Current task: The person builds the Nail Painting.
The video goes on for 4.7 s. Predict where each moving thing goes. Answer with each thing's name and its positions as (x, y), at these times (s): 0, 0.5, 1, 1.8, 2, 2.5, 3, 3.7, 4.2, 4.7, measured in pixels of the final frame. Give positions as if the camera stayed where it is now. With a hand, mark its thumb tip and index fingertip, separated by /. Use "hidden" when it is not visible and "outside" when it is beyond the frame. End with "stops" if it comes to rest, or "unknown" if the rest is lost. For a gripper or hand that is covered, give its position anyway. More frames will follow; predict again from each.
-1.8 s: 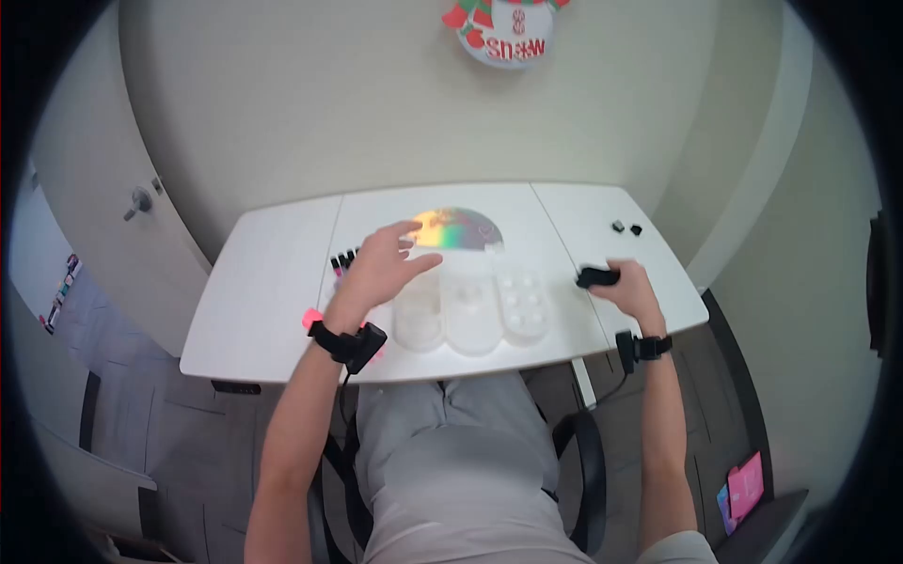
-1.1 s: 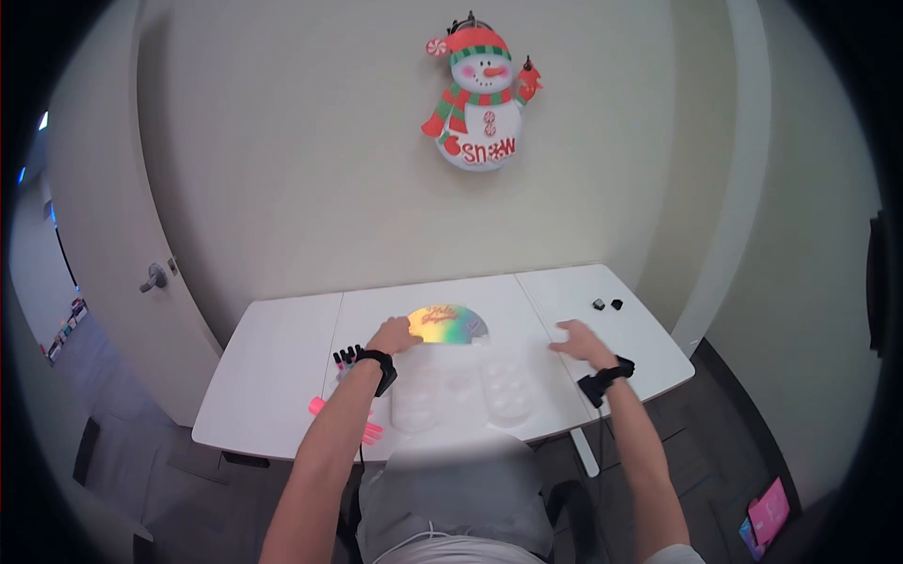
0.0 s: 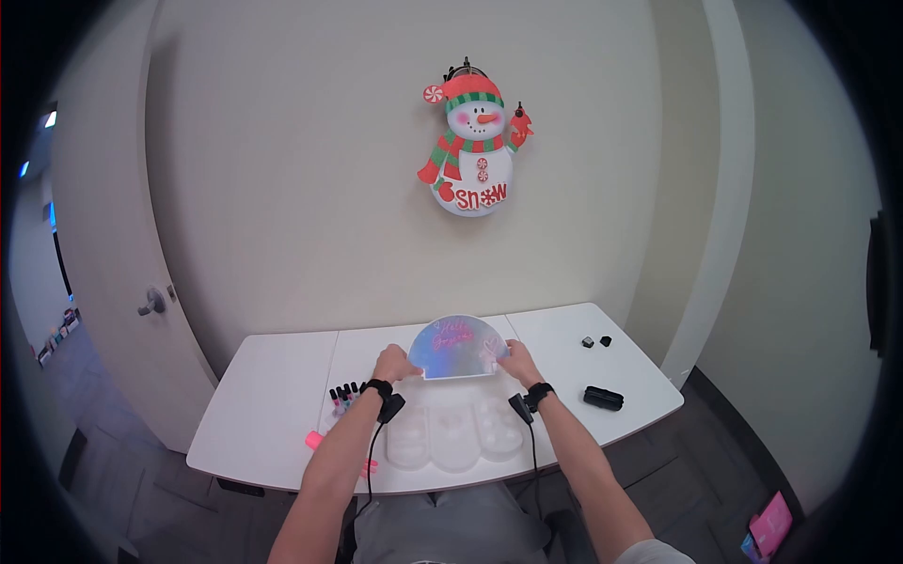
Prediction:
holographic semicircular panel: (457, 348) (449, 371) (448, 384) (454, 382) (454, 390) (454, 384) (456, 374) stops
left hand: (421, 371)/(404, 367) (404, 386)/(394, 382) (399, 400)/(389, 397) (402, 397)/(392, 393) (401, 404)/(392, 398) (405, 402)/(395, 394) (426, 486)/(420, 456) (332, 422)/(329, 417) (330, 428)/(326, 421) (406, 403)/(405, 399)
right hand: (495, 352)/(499, 343) (497, 372)/(497, 362) (499, 384)/(498, 374) (506, 385)/(509, 381) (503, 393)/(502, 386) (507, 392)/(500, 385) (505, 450)/(503, 416) (485, 454)/(499, 416) (467, 441)/(466, 415) (460, 449)/(460, 427)

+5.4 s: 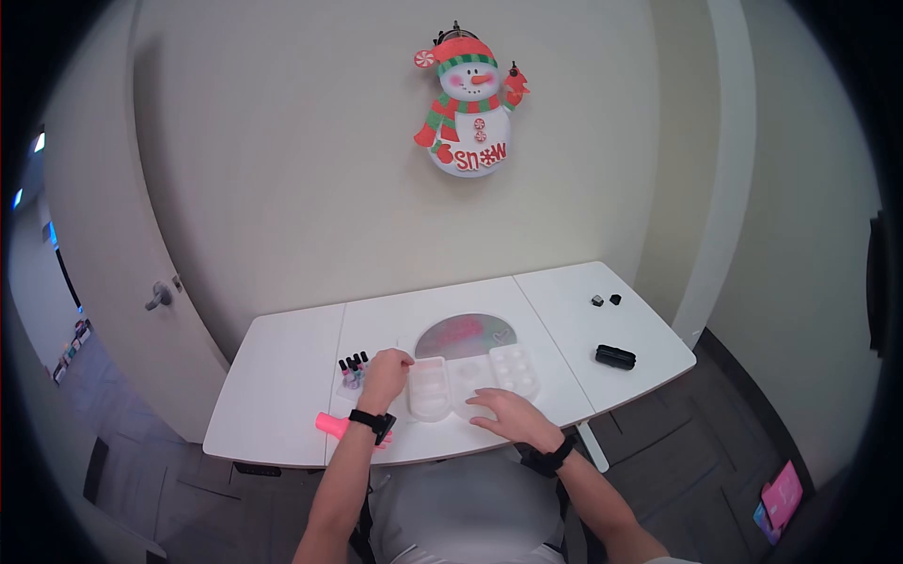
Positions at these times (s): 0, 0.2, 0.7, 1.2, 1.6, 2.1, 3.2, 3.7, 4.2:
clear packet of silver nail decorations: (370, 372) (370, 372) (370, 372) (395, 374) (418, 375) (436, 381) stops
clear packet of purple nail decorations: (351, 381) (351, 381) (351, 381) (351, 381) (351, 381) (351, 381) hidden (422, 379) (421, 383)
left hand: (406, 363)/(411, 360) (357, 368)/(360, 363) (353, 385)/(353, 376) (372, 371)/(372, 369) (412, 368)/(408, 370) (432, 375)/(431, 376) (416, 376)/(414, 377) (421, 381)/(419, 378) (418, 378)/(414, 370)
right hand: (474, 418)/(472, 399) (474, 420)/(471, 399) (476, 426)/(471, 405) (478, 428)/(471, 404) (477, 432)/(468, 404) stops

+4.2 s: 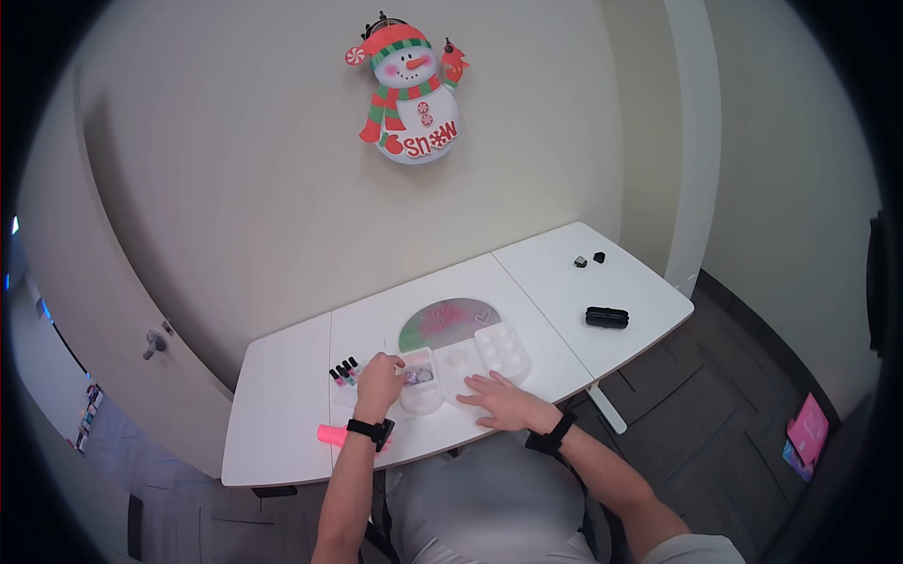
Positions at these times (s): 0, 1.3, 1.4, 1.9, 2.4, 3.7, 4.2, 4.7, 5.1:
left hand: (405, 374)/(401, 367) (352, 374)/(352, 370) (340, 381)/(339, 376) (343, 402)/(335, 391) (351, 416)/(337, 408) (378, 384)/(360, 371) (410, 384)/(410, 371) (416, 391)/(423, 364) (423, 394)/(429, 366)
right hand: (480, 420)/(459, 392) (481, 414)/(463, 391) (476, 404)/(462, 385) (453, 398)/(445, 381) (463, 405)/(453, 388) (473, 414)/(459, 387) (473, 412)/(458, 389) stops

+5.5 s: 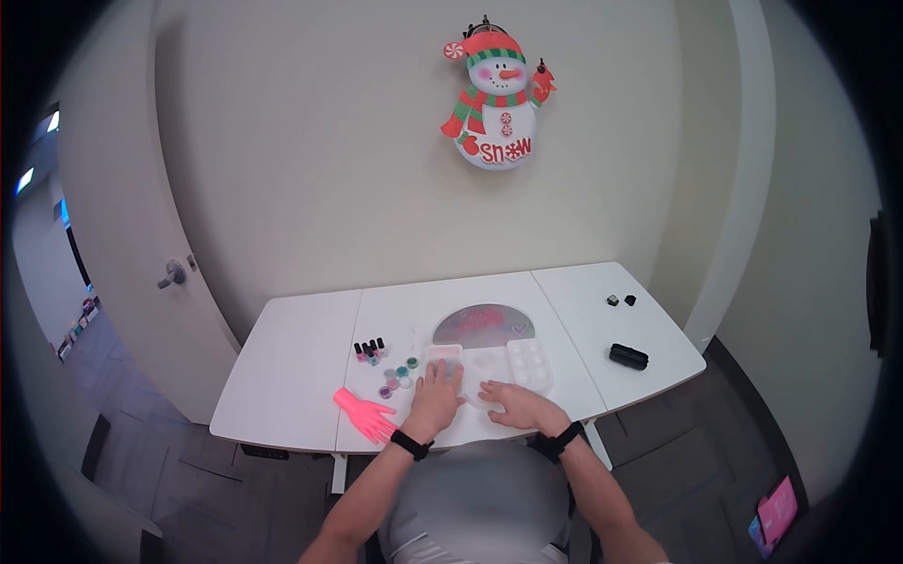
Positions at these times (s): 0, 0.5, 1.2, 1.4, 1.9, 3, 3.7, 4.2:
teal nail polish bottle: hidden hidden hidden hidden (368, 352) (456, 380) (461, 386) (461, 386)
left hand: (461, 397)/(457, 364) (460, 403)/(460, 364) (420, 381)/(416, 364) (384, 374)/(381, 366) (363, 350)/(361, 341) (458, 381)/(453, 370) (391, 344)/(384, 337) (360, 349)/(358, 338)

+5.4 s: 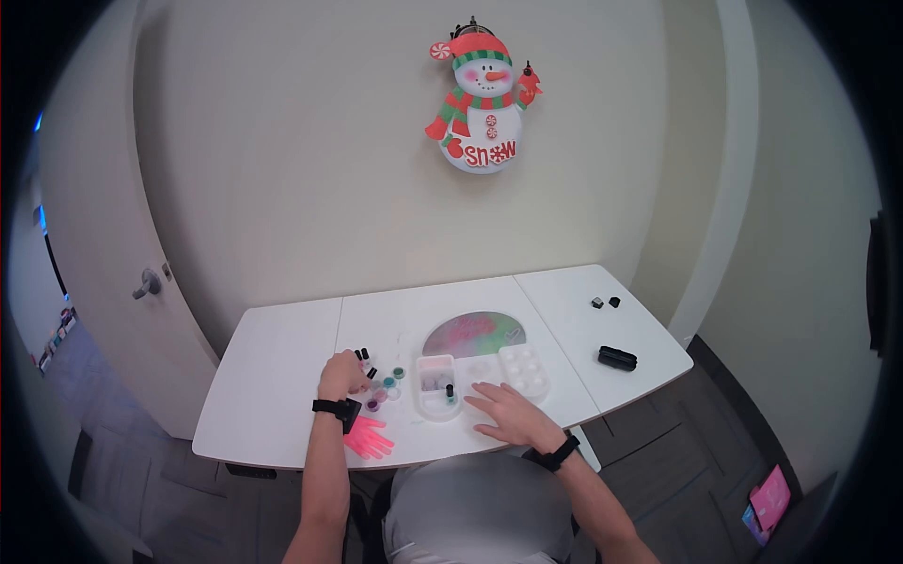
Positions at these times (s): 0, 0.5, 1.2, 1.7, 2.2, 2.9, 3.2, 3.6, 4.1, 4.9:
pink nail polish bottle: (368, 376) (432, 386) (442, 397) (441, 397) (437, 398) (441, 393) stops
purple nail polish bottle: (351, 359) (351, 359) (351, 359) (351, 359) (351, 359) (351, 359) (351, 359) (351, 359) (350, 359) (369, 367)
left hand: (366, 384)/(357, 372) (429, 395)/(431, 380) (436, 405)/(440, 394) (443, 403)/(435, 395) (438, 406)/(428, 395) (443, 399)/(436, 386) (445, 399)/(438, 383) (387, 353)/(383, 342) (350, 361)/(348, 355) (365, 365)/(362, 361)
right hand: (478, 424)/(469, 394) (483, 422)/(472, 399) (484, 424)/(472, 399) (474, 417)/(472, 397) (461, 403)/(462, 396) (454, 390)/(460, 387) (457, 395)/(459, 388) (471, 399)/(472, 383) stops

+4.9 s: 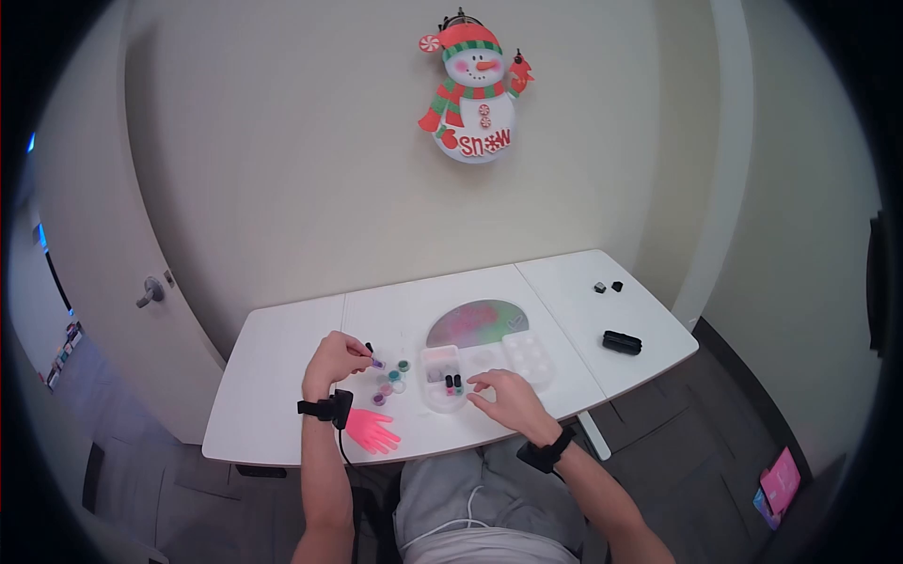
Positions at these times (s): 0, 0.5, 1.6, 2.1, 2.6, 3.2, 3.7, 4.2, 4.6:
purple nail polish bottle: (372, 361) (437, 382) stops
light pink nail polish bottle: (363, 353) (363, 353) (363, 353) (364, 352) (364, 353) (433, 380) (433, 384) stops
left hand: (368, 359)/(366, 356) (434, 384)/(436, 373) (349, 354)/(351, 337) (366, 354)/(358, 343) (361, 357)/(352, 350) (432, 385)/(427, 374) (431, 391)/(425, 375) (396, 372)/(400, 345) (368, 364)/(371, 344)

